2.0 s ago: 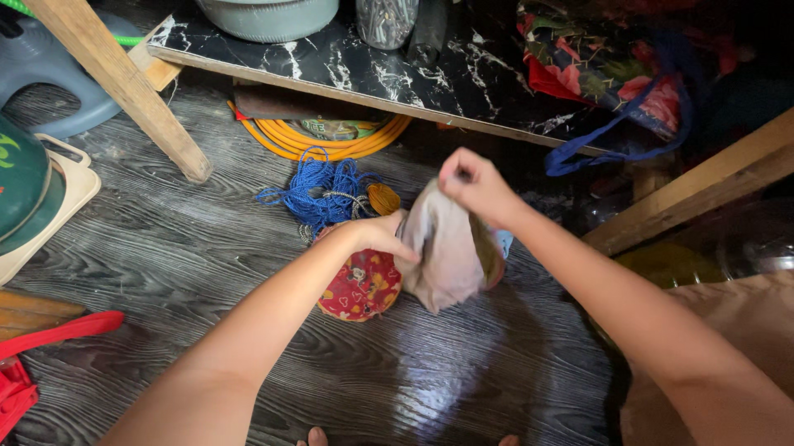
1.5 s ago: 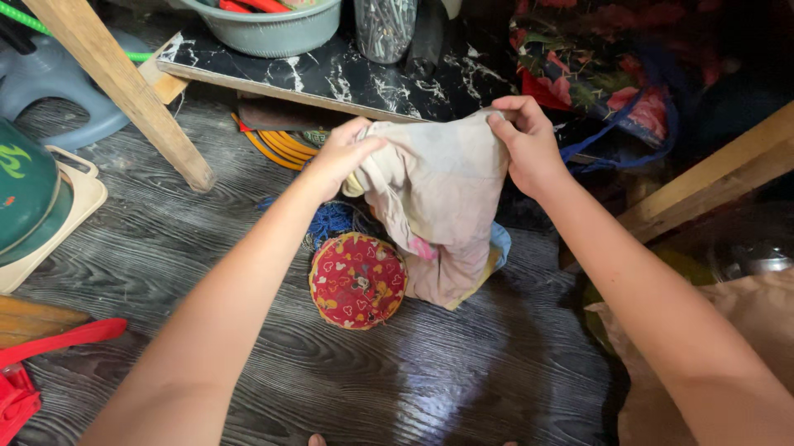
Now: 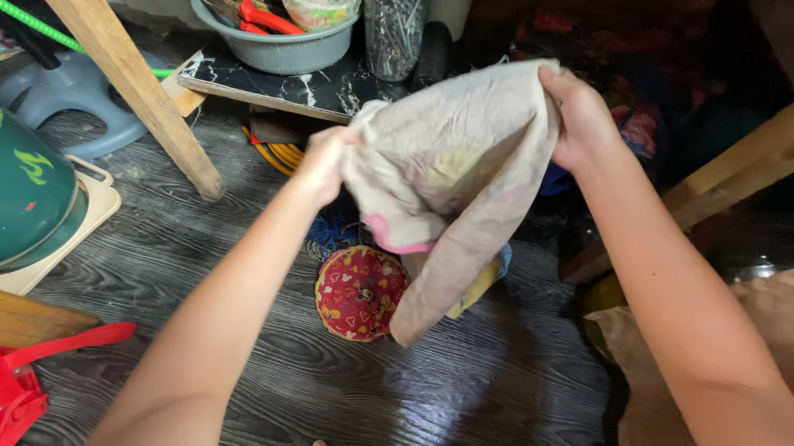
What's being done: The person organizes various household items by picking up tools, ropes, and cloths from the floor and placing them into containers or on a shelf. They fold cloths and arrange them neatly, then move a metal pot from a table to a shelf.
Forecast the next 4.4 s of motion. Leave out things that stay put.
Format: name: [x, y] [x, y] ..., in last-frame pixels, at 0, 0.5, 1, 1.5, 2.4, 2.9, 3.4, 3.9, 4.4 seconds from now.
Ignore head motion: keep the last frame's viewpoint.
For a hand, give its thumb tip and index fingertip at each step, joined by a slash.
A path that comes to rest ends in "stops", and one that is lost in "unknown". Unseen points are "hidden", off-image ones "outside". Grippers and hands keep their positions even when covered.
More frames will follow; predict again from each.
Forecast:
beige and yellow cloth with pink trim: [453, 180] [430, 192] [436, 200] [416, 207] [415, 185] [364, 170] [395, 217] [463, 183] [459, 191]
left hand: [356, 135]/[366, 135] [345, 147]/[332, 134] [386, 168]/[384, 146] [352, 177]/[388, 166] [352, 139]/[367, 131] [371, 127]/[391, 84] [366, 127]/[406, 108] [397, 204]/[403, 190] [407, 164]/[412, 139]
right hand: [542, 67]/[519, 68] [507, 84]/[501, 88] [508, 86]/[525, 67] [484, 159]/[489, 124] [467, 108]/[474, 100] [430, 154]/[444, 94] [413, 233]/[399, 219] [496, 130]/[462, 139] [487, 134]/[463, 147]

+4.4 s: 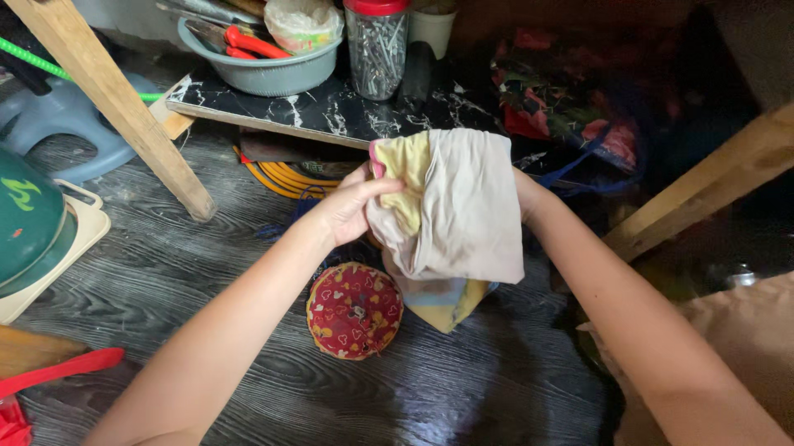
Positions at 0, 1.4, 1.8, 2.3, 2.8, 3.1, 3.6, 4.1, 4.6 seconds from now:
beige and yellow cloth with pink trim: [449, 204] [393, 263] [404, 246] [461, 168] [427, 203] [451, 150] [466, 105] [477, 104] [473, 62]
left hand: [398, 178]/[402, 155] [417, 193]/[423, 149] [388, 165]/[412, 184] [363, 150]/[378, 167] [395, 162]/[411, 165] [418, 111]/[432, 111] [434, 105]/[421, 69] [492, 126]/[484, 90] [487, 79]/[479, 48]
right hand: [475, 149]/[453, 162] [430, 231]/[416, 211] [435, 159]/[431, 149] [489, 97]/[481, 84] [463, 148]/[460, 136] [494, 94]/[521, 86] [455, 136]/[457, 102] [539, 110]/[543, 68] [562, 101]/[561, 65]

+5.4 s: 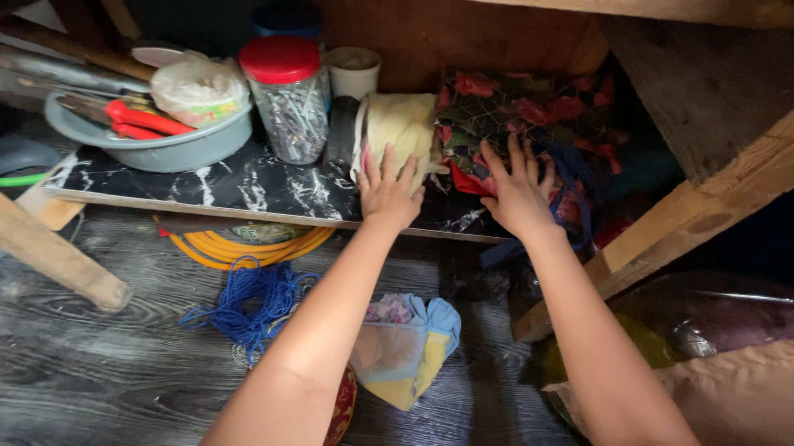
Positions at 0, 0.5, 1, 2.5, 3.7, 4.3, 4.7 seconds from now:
beige and yellow cloth with pink trim: [397, 134] [395, 160] [395, 160] [395, 160] hidden hidden hidden
blue, yellow and white cloth: [407, 351] [407, 351] [402, 365] [336, 343] [408, 128] [396, 159] [368, 201]
left hand: [423, 193]/[413, 153] [387, 254]/[381, 214] [317, 359]/[323, 316] [294, 301]/[321, 296] [352, 96]/[314, 44] [390, 187]/[387, 152] [325, 319]/[330, 285]
right hand: [482, 203]/[484, 142] [425, 254]/[408, 233] [414, 383]/[420, 338] [375, 299]/[374, 270] [455, 93]/[459, 83] [411, 158]/[413, 132] [397, 370]/[381, 348]

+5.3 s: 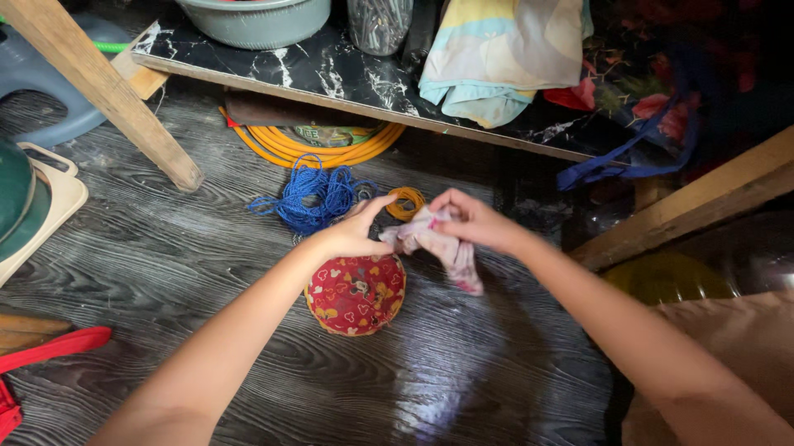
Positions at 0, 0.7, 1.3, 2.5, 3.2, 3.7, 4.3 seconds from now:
small white and pink patterned cloth: [440, 245] [428, 208] [423, 232] [437, 191] outside outside [506, 6]
left hand: [386, 253]/[391, 199] [406, 186]/[404, 196] [404, 173]/[394, 180] [432, 159]/[446, 157] outside [480, 87]/[468, 39] [339, 198]/[342, 189]
right hand: [438, 229]/[434, 217] [489, 184]/[480, 176] [470, 202]/[463, 189] [439, 187]/[435, 167] outside [469, 35]/[483, 1] [406, 212]/[403, 201]

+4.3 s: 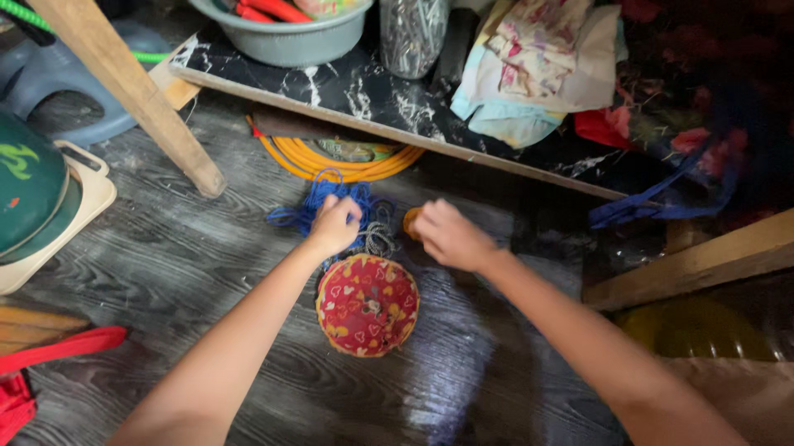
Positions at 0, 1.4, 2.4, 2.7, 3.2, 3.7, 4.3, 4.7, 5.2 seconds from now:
round red Mickey Mouse pot holder: [367, 305] [569, 23] [556, 58] stops
blue rope bundle: [323, 208] [323, 208] [341, 210] [333, 214] [330, 230] [332, 230] [399, 284] [450, 258] [492, 251]
loose gray braided rope: hidden hidden [378, 232] [378, 232] [375, 273] [411, 277] stops
left hand: [353, 220]/[357, 210] [422, 43]/[438, 41] [330, 232]/[324, 215] [338, 240]/[330, 218] [320, 275]/[320, 246] [322, 258]/[316, 229] [390, 202]/[405, 217] [392, 182]/[420, 203] [435, 168]/[443, 167]
right hand: [422, 242]/[420, 231] [638, 34]/[624, 23] [425, 243]/[421, 227] [390, 257]/[386, 233] [390, 295]/[381, 266] [400, 279]/[389, 227] [422, 246]/[424, 212] [467, 212]/[478, 175] [504, 215]/[515, 170]

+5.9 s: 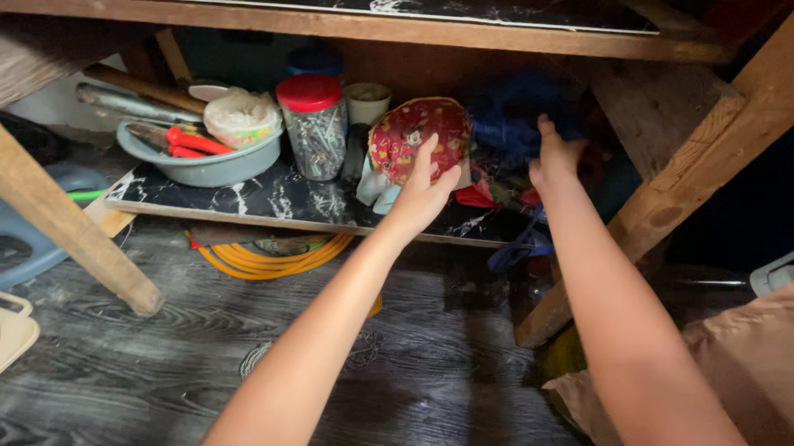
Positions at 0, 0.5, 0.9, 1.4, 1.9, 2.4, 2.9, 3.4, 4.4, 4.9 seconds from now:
small orange cord coil: [373, 305] [373, 305] [373, 305] [373, 305] [373, 305] [375, 320] [359, 295] [364, 290] [449, 152] [532, 82]
black and white braided rope coil: [256, 359] [256, 359] [256, 359] [256, 359] [276, 359] [306, 313] [316, 324] [312, 332] [452, 167] [533, 100]
loose gray braided rope: [362, 348] [362, 348] [362, 348] [362, 348] [361, 359] [372, 359] [365, 341] [387, 346] [542, 59] hidden
left hand: [455, 172]/[432, 139] [398, 208]/[394, 193] [315, 337]/[322, 336] [269, 387]/[272, 354] [287, 361]/[281, 343] [326, 309]/[330, 305] [339, 289]/[344, 291] [360, 287]/[357, 277] [432, 149]/[446, 145] [509, 83]/[513, 89]
right hand: [541, 120]/[561, 120] [507, 174]/[527, 160] [391, 305]/[385, 291] [376, 364]/[376, 333] [372, 354]/[372, 340] [382, 348]/[377, 325] [381, 331]/[376, 314] [390, 333]/[377, 313] [567, 57]/[570, 55] [558, 85]/[566, 78]

